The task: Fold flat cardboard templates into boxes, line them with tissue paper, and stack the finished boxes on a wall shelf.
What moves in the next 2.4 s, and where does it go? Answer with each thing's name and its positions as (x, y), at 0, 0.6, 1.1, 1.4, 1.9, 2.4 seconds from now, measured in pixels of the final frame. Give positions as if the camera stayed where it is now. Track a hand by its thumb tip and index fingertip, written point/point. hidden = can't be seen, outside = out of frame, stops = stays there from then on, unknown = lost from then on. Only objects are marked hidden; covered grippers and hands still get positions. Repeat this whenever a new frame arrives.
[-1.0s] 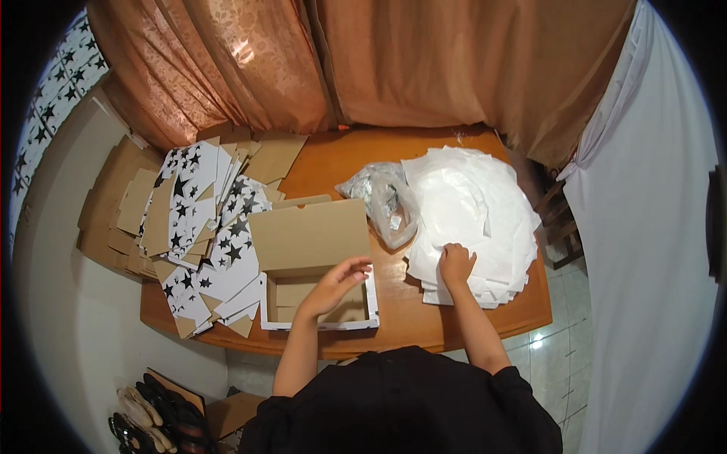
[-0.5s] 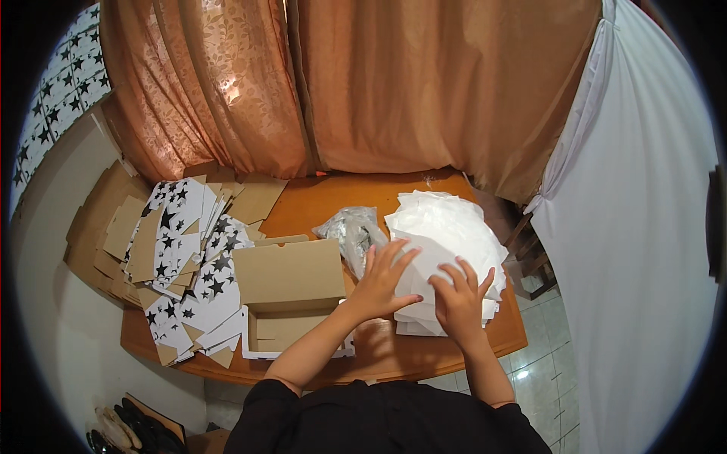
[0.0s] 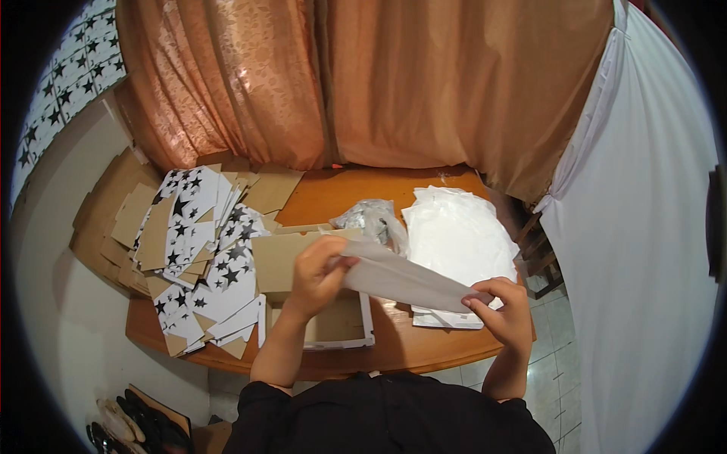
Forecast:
white tissue paper sheet: (403, 278) (279, 277) (310, 309) (317, 305) (323, 313) (321, 326)
left hand: (358, 262)/(356, 255) (217, 244)/(218, 258) (270, 262)/(266, 270) (275, 259)/(266, 256) (332, 337)/(348, 327) (333, 338)/(347, 333)
right hand: (467, 300)/(474, 294) (351, 215)/(352, 217) (343, 265)/(355, 246) (349, 292)/(361, 264) (359, 288)/(371, 266) (386, 280)/(395, 265)

